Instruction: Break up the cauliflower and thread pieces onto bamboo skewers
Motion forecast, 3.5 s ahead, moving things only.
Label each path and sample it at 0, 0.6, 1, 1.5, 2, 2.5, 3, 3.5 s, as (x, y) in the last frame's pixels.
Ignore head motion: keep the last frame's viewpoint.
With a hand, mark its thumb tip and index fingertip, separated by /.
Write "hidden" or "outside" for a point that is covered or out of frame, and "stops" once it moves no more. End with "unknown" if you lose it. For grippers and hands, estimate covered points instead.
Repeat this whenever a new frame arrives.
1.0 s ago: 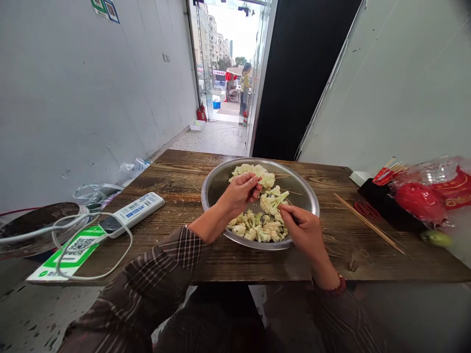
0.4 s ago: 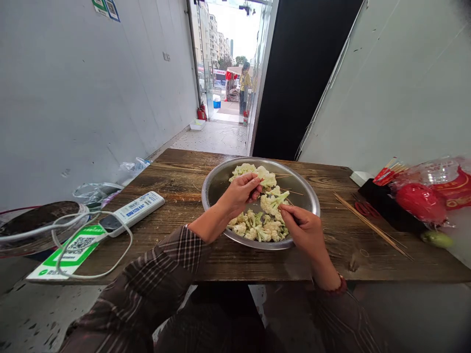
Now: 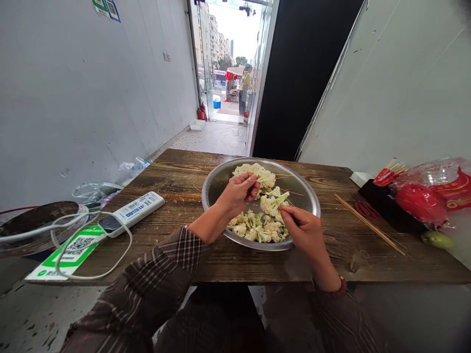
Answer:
left hand: (262, 176)/(257, 181) (265, 179)/(259, 184) (264, 177)/(258, 183) (264, 178)/(259, 184) (264, 179)/(258, 185) (266, 182)/(259, 189) (266, 185)/(258, 191) (266, 186)/(258, 191)

